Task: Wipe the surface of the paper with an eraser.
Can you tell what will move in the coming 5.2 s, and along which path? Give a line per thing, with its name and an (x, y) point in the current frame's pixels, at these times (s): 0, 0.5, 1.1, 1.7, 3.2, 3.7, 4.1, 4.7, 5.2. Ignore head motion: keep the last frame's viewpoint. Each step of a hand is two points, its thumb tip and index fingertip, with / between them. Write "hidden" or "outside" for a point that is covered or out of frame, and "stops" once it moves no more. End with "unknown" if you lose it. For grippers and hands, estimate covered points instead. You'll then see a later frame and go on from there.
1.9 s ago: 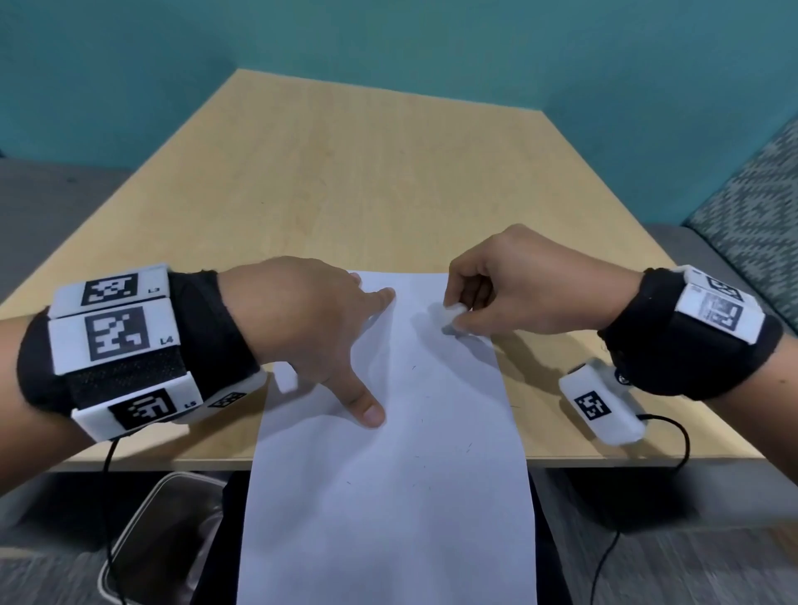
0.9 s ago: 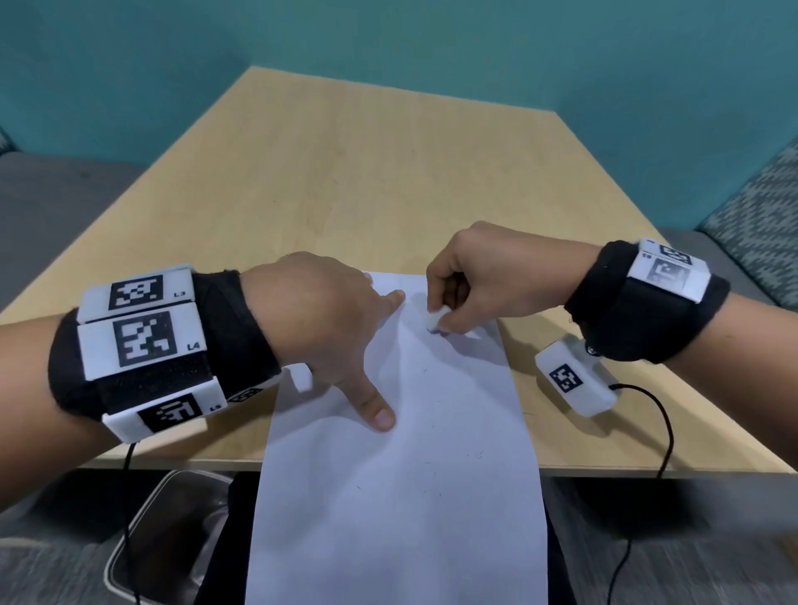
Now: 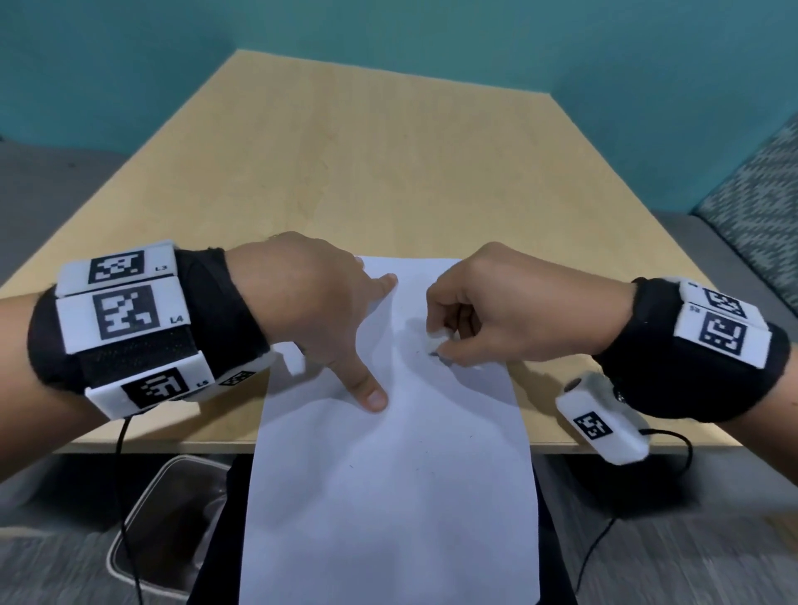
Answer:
white sheet of paper: (391, 409) (367, 366) (372, 329) (374, 321) (371, 344) stops
small white eraser: (438, 344) (542, 305) (491, 370) (467, 371) (466, 393) (454, 366) (453, 368) (458, 356) (452, 376)
left hand: (394, 414)/(396, 275) (357, 347)/(364, 237) (422, 381)/(378, 305) (390, 421)/(420, 307) (372, 431)/(417, 311) stops
right hand: (440, 343)/(441, 333) (546, 316)/(546, 307) (492, 377)/(490, 362) (473, 379)/(471, 368) (471, 400)/(468, 395) (460, 374)/(463, 371) (456, 376)/(461, 374) (462, 363)/(469, 359) (453, 382)/(460, 377)

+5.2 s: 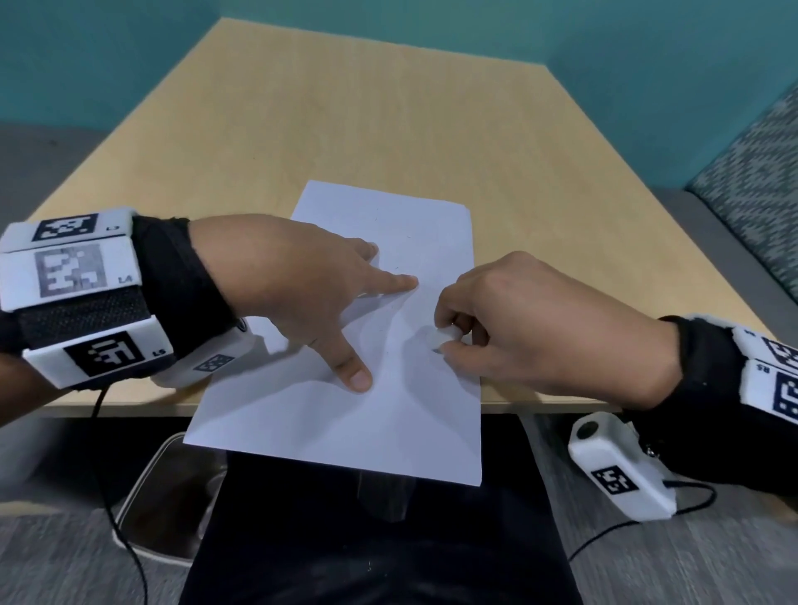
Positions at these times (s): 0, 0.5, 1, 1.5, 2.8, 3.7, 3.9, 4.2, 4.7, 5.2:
white sheet of paper: (365, 309) (361, 328) (360, 327) (361, 326) (361, 326) (355, 349) stops
small white eraser: (445, 338) (465, 348) (451, 338) (447, 326) (457, 324) (440, 316) (443, 329) (438, 310) (436, 314) (442, 336)
left hand: (373, 393)/(413, 275) (359, 382)/(409, 275) (364, 384)/(413, 268) (363, 381)/(412, 269) (364, 384)/(411, 270) (377, 368)/(406, 252) stops
right hand: (446, 344)/(454, 339) (474, 351)/(467, 347) (452, 341)/(455, 338) (451, 333)/(454, 330) (461, 330)/(455, 320) (438, 325)/(440, 315) (442, 334)/(440, 326) (441, 315)/(444, 312) (439, 317)/(442, 315) (449, 335)/(451, 338)

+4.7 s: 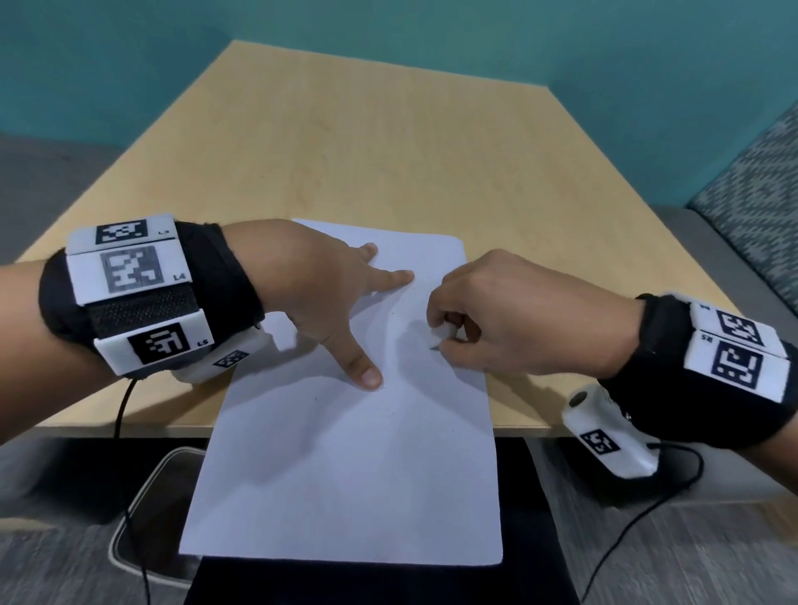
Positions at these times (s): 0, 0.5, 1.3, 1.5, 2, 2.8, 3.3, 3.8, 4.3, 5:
white sheet of paper: (359, 369) (360, 370) (357, 370) (357, 380) (354, 378) (354, 377) (356, 379) (356, 379) (357, 379) (350, 383)
small white eraser: (441, 336) (448, 358) (470, 332) (467, 334) (455, 326) (446, 351) (467, 329) (462, 350) (465, 343) (447, 312)
left hand: (379, 391)/(408, 270) (377, 391)/(408, 270) (371, 390)/(413, 273) (365, 394)/(437, 281) (365, 394)/(438, 276) (364, 394)/(435, 275) (365, 392)/(435, 276) (364, 393)/(434, 275) (365, 392)/(434, 275) (374, 364)/(399, 251)
right hand: (445, 339)/(448, 337) (455, 357)/(457, 360) (476, 341)/(472, 332) (469, 342)/(462, 330) (462, 330)/(465, 327) (452, 358)/(452, 356) (477, 335)/(472, 332) (467, 350)/(463, 348) (471, 349)/(470, 344) (451, 316)/(448, 311)

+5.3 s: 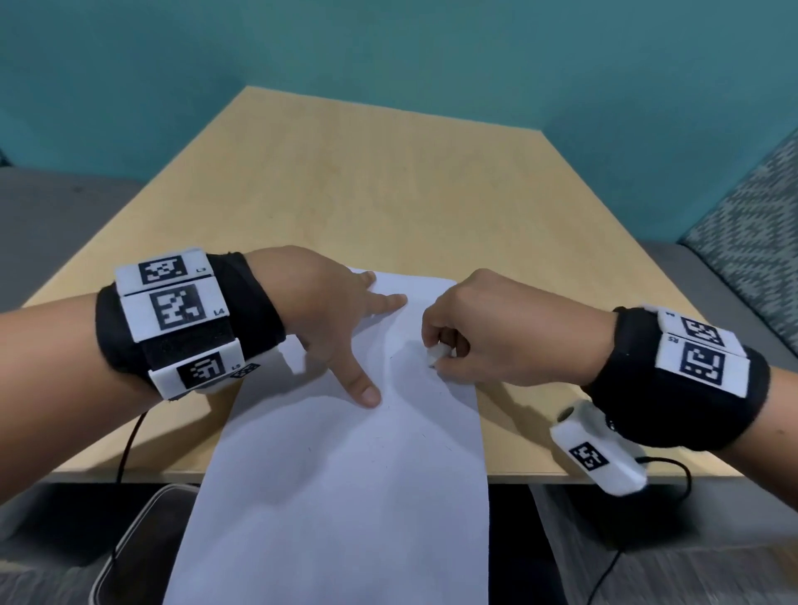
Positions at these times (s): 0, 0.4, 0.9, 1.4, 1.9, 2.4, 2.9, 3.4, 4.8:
white sheet of paper: (353, 424) (353, 423) (354, 421) (353, 423) (355, 423) (343, 422) (330, 420) stops
small white eraser: (438, 354) (437, 350) (434, 329) (429, 339) (446, 331) (458, 358) (445, 354) (451, 318) (439, 330)
left hand: (375, 407)/(403, 294) (367, 406)/(403, 292) (364, 403)/(402, 292) (366, 401)/(403, 291) (370, 405)/(395, 289) (361, 404)/(399, 293) (359, 412)/(411, 297) (359, 412)/(409, 294) (352, 405)/(407, 292)
right hand: (441, 355)/(440, 352) (442, 352)/(449, 354) (440, 334)/(445, 335) (437, 343)/(444, 343) (450, 338)/(450, 333) (462, 365)/(458, 353) (446, 359)/(446, 350) (459, 322)/(455, 317) (447, 334)/(452, 335)

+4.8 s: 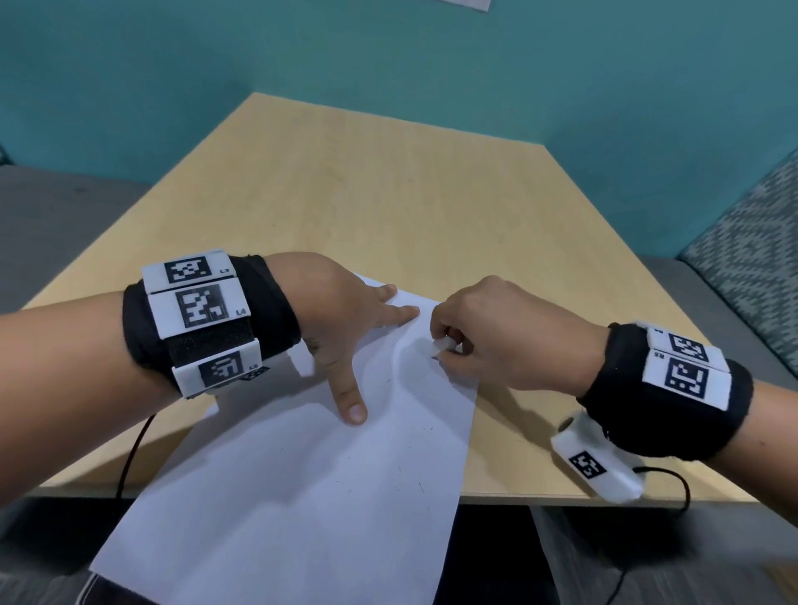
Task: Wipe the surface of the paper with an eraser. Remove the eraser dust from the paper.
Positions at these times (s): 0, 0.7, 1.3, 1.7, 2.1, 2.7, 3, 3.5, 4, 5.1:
white sheet of paper: (332, 437) (332, 437) (332, 437) (331, 437) (331, 437) (330, 438) (329, 438) (329, 439) (356, 396) (354, 385)
small white eraser: (443, 346) (443, 341) (434, 338) (442, 322) (459, 326) (470, 326) (452, 322) (454, 352) (525, 350) (552, 361)
left hand: (353, 421)/(411, 305) (353, 421)/(413, 305) (353, 421)/(412, 304) (356, 419)/(411, 302) (355, 425)/(411, 303) (358, 403)/(413, 299) (359, 404)/(412, 306) (355, 419)/(416, 304) (376, 383)/(387, 266) (342, 273)/(341, 240)
right hand: (451, 351)/(456, 352) (452, 344)/(456, 346) (441, 341)/(445, 344) (448, 326)/(450, 329) (464, 330)/(459, 325) (473, 330)/(468, 323) (456, 326)/(451, 321) (461, 357)/(459, 348) (516, 349)/(527, 346) (449, 551)/(419, 524)

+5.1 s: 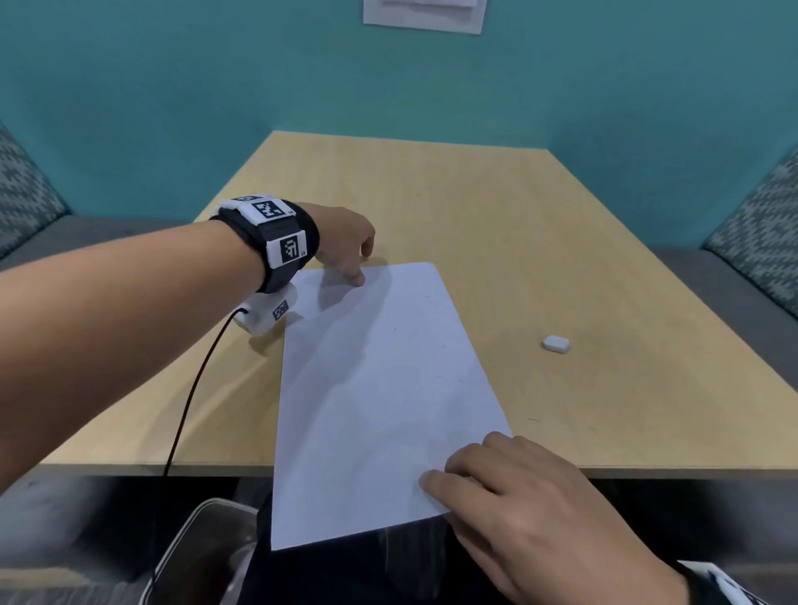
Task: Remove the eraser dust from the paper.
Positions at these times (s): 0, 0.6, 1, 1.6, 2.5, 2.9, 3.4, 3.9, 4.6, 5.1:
white sheet of paper: (377, 378) (379, 383) (389, 395) (353, 493) outside outside (275, 535) (271, 518) (254, 535) (259, 531)
left hand: (361, 281)/(358, 253) (355, 284)/(350, 265) (320, 281)/(324, 271) (185, 420)/(188, 402) outside outside (148, 595)/(157, 557) (220, 543)/(218, 494) (203, 564)/(195, 572) (157, 549)/(167, 548)
right hand: (468, 515)/(439, 492) (479, 509)/(455, 505) (534, 493)/(504, 478) (523, 543)/(518, 471) outside (302, 575)/(294, 557) (335, 503)/(325, 505) (309, 486)/(296, 484) (276, 498)/(254, 506) (284, 501)/(282, 504)

